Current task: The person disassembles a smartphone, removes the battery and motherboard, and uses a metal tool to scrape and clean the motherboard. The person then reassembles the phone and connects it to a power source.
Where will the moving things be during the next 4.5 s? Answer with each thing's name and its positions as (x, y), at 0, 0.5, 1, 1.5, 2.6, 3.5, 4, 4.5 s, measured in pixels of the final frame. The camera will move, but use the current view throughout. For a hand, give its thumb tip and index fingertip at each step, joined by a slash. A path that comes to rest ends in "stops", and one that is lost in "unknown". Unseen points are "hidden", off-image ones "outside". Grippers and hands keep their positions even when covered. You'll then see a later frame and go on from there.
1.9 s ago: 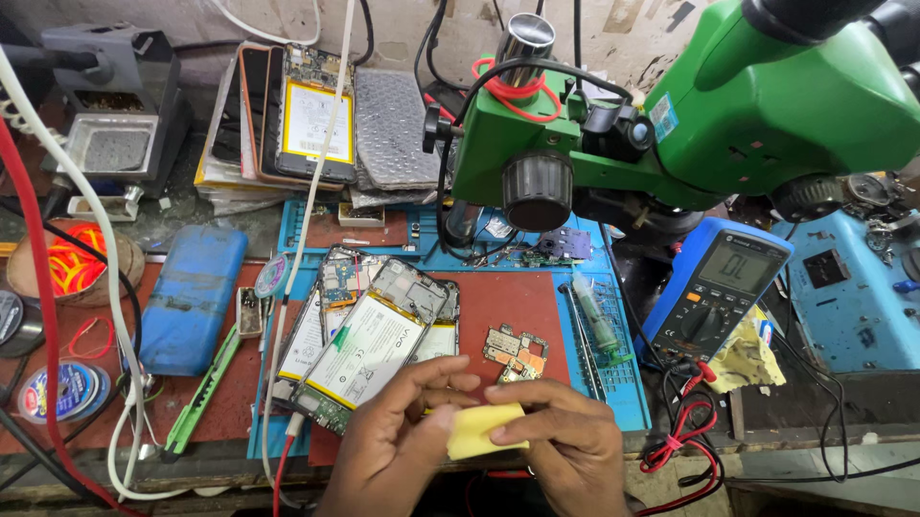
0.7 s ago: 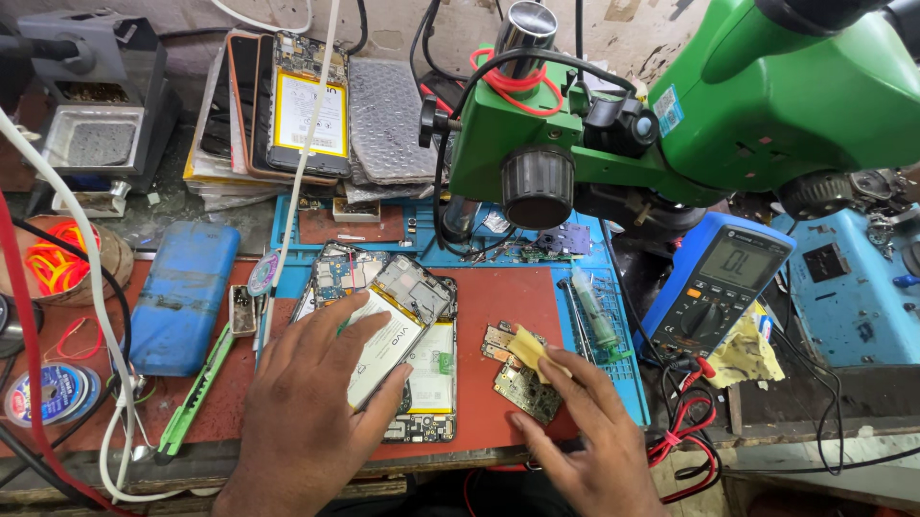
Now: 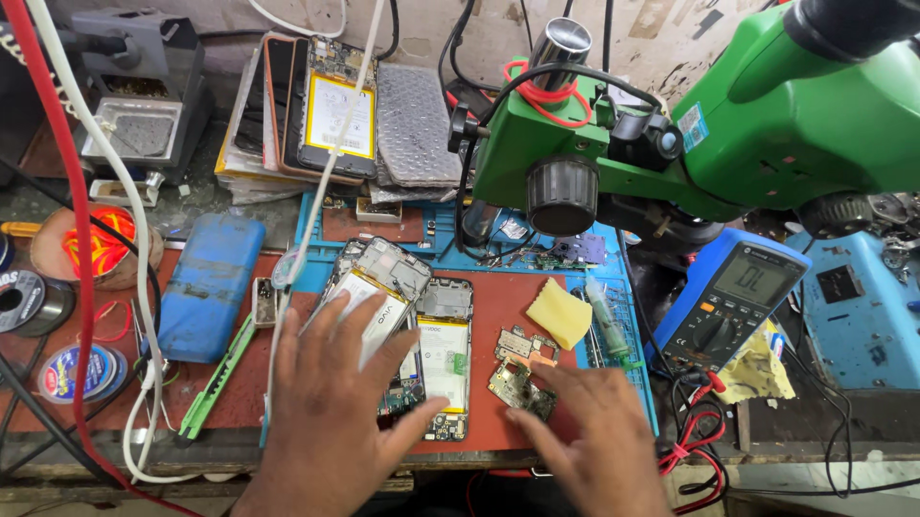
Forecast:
green motherboard: (520, 388) (506, 381) (501, 354) (599, 351) (527, 403) (516, 457) (525, 476) (525, 474)
opened Vivo phone with white battery: (368, 309) (377, 317) (377, 317) (484, 440) (507, 466) outside outside outside
left hand: (438, 404)/(409, 331) (393, 387)/(354, 314) (407, 354)/(355, 214) (476, 424)/(456, 338) (495, 469)/(474, 370) (485, 476)/(479, 444) (490, 510)/(479, 468) (487, 505)/(478, 463)
right hand: (518, 415)/(540, 362) (511, 395)/(519, 362) (520, 369)/(523, 326) (595, 369)/(605, 339) (542, 401)/(536, 382) (536, 475)/(525, 440) (537, 514)/(540, 460) (537, 514)/(536, 457)

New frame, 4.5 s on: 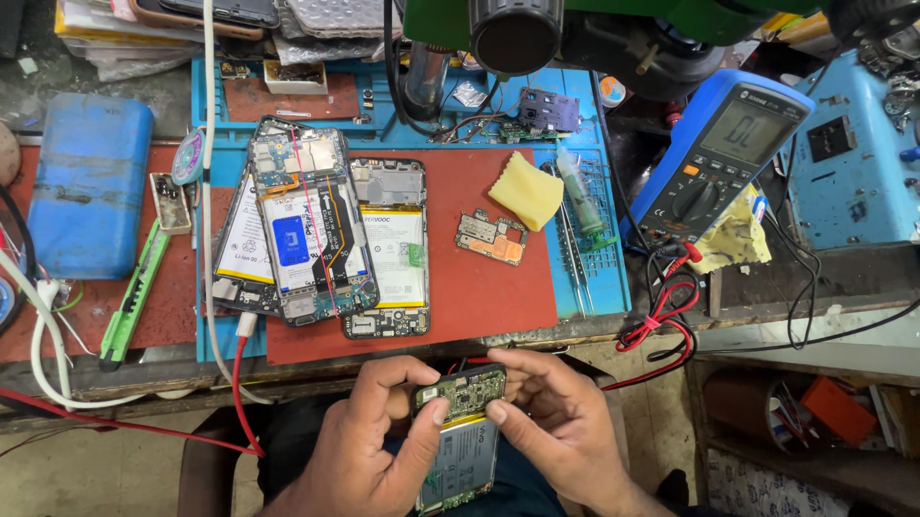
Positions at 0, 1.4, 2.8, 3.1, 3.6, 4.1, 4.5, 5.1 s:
green motherboard: (461, 392) (461, 382) (463, 378) (462, 375) (463, 386) (477, 397) (473, 409) (473, 388)
opened Vivo phone with white battery: (459, 442) (456, 435) (459, 436) (457, 435) (455, 442) (476, 417) stops
left hand: (438, 413)/(426, 371) (443, 414)/(436, 357) (444, 417)/(452, 350) (443, 414)/(450, 350) (438, 426)/(452, 360) (439, 435)/(446, 382) (442, 427)/(443, 398) (444, 417)/(442, 369)
right hand: (496, 412)/(494, 355) (496, 409)/(495, 344) (461, 449)/(463, 405) (458, 445)/(456, 404) (474, 457)/(468, 417) (485, 422)/(503, 375) (481, 426)/(498, 383) (473, 426)/(483, 386)

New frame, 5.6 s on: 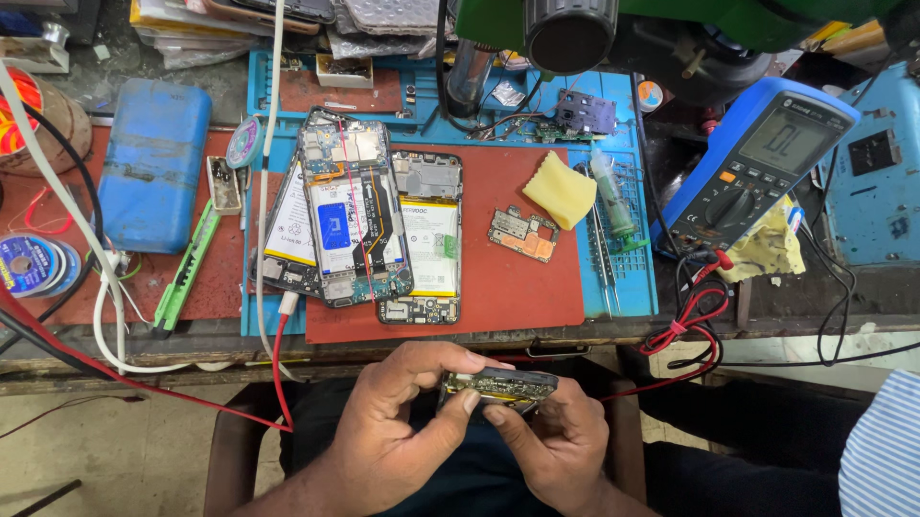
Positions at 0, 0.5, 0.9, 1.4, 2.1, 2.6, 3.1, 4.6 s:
green motherboard: (502, 386) (497, 365) (495, 364) (495, 374) (479, 367) stops
opened Vivo phone with white battery: (499, 401) (490, 396) (489, 393) (489, 390) (474, 412) stops
left hand: (469, 405)/(474, 368) (471, 395)/(475, 335) (472, 383)/(473, 333) (473, 400)/(485, 349) (481, 389)/(473, 344) (486, 396)/(480, 341) (481, 395)/(477, 343) (477, 393)/(481, 342)
right hand: (496, 415)/(509, 381) (498, 411)/(507, 371) (490, 405)/(502, 369) (514, 388)/(522, 361) (513, 391)/(505, 359) (510, 390)/(512, 350) stops

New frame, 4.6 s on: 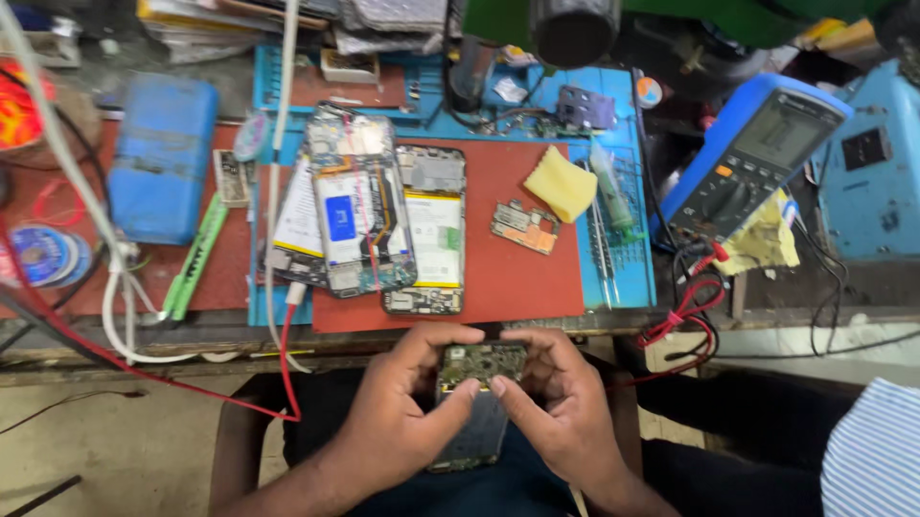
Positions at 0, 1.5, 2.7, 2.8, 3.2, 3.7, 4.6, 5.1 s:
green motherboard: (483, 362) outside outside stops
opened Vivo phone with white battery: (473, 409) (343, 87) outside stops
opened phone with yellow-edged VOOC battery: (430, 231) (430, 231) (430, 231) (430, 231) (430, 231) (430, 231) (406, 257) (448, 271)
opened phone with blue sticker and red band: (361, 204) (361, 204) (361, 204) (361, 204) (361, 204) (361, 204) (329, 226) (332, 219)
left hand: (474, 390)/(477, 340) (339, 341)/(266, 240) (334, 374)/(336, 366) (356, 404)/(360, 401) (334, 424)/(329, 403) (310, 427)/(289, 382) (387, 294)/(365, 267) (400, 295)/(373, 246)
right hand: (501, 384)/(507, 342) (375, 139)/(383, 100) (466, 372)/(463, 357) (499, 353)/(501, 338) (452, 316)/(458, 283) (394, 357)/(442, 229) (373, 339)/(450, 234) (437, 337)/(515, 235)

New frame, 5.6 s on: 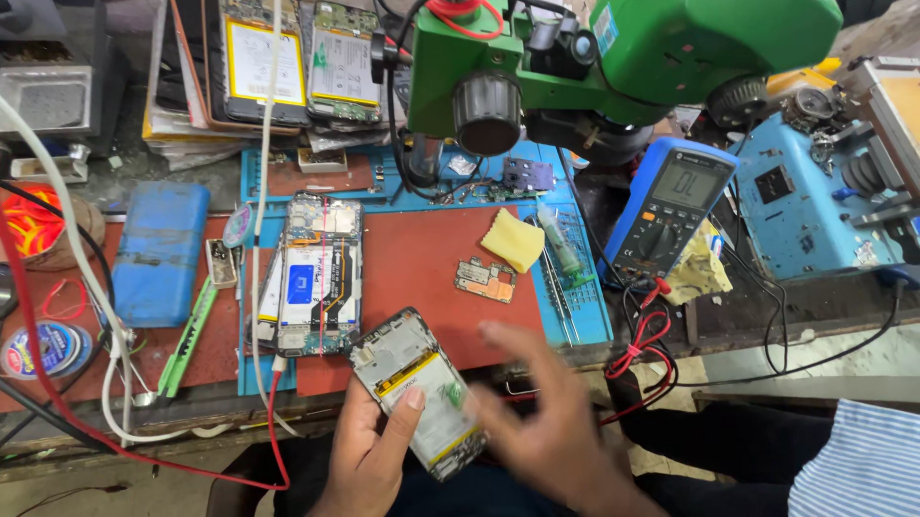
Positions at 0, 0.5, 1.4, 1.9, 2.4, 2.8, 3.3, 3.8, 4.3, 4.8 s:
opened phone with yellow-edged VOOC battery: (424, 395) (420, 430) (450, 409) (449, 402) (450, 411) (455, 420) (453, 436) (459, 440) (461, 437) (460, 430)
motherboard with copper foil: (486, 280) (475, 280) (500, 324) (484, 331) (460, 366) (462, 378) (457, 395) (461, 398) (462, 397) (446, 395)
left hand: (416, 394)/(409, 349) (421, 416)/(423, 372) (445, 411)/(409, 324) (443, 416)/(421, 325) (447, 423)/(427, 332) (454, 432)/(433, 345) (433, 412)/(443, 375) (434, 408)/(446, 380) (441, 409)/(440, 378) (444, 409)/(439, 375)
right hand: (473, 397)/(494, 332) (463, 304)/(474, 257) (535, 332)/(530, 304) (519, 342)/(516, 323) (498, 367)/(490, 352) (497, 374)/(489, 360) (491, 396)/(481, 372) (491, 404)/(482, 370) (488, 398)/(476, 374) (561, 303)/(580, 291)

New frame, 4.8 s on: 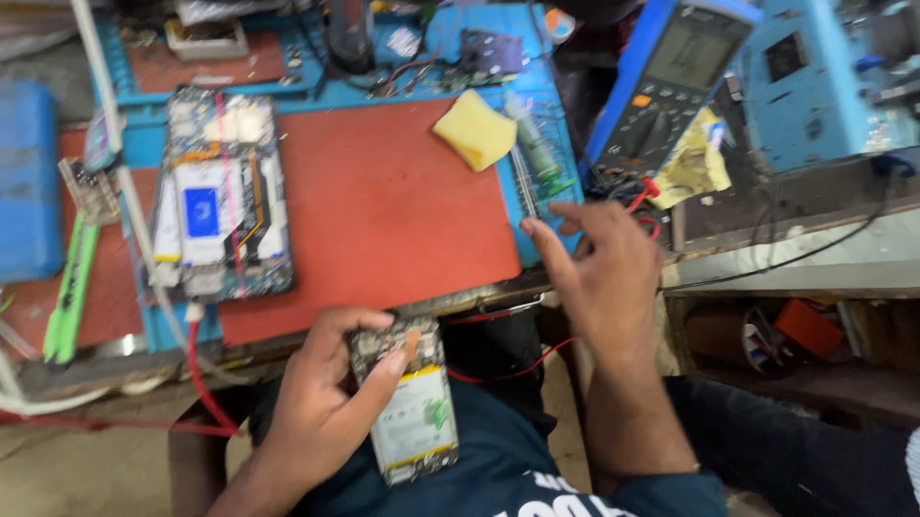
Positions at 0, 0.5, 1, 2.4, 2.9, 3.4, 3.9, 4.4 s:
opened phone with yellow-edged VOOC battery: (407, 402) (415, 403) (414, 410) (417, 411) (417, 410) (416, 410) (416, 414) (427, 419)
motherboard with copper foil: (395, 349) (397, 344) (399, 354) (407, 356) (406, 354) (405, 354) (405, 356) (422, 362)
metal tweezers: (526, 187) (599, 261) (543, 327) (509, 301) (508, 298) (510, 300) (532, 312) (483, 311)
left hand: (396, 361)/(388, 323) (394, 353)/(401, 316) (395, 365)/(408, 325) (398, 364)/(415, 321) (398, 365)/(415, 321) (395, 363)/(416, 324) (397, 366)/(391, 289) (411, 376)/(385, 281)
right hand: (532, 224)/(556, 208) (565, 285)/(585, 249) (507, 336)/(525, 310) (508, 312)/(504, 291) (506, 308)/(506, 288) (505, 311)/(507, 291) (517, 318)/(529, 296) (449, 353)/(446, 342)

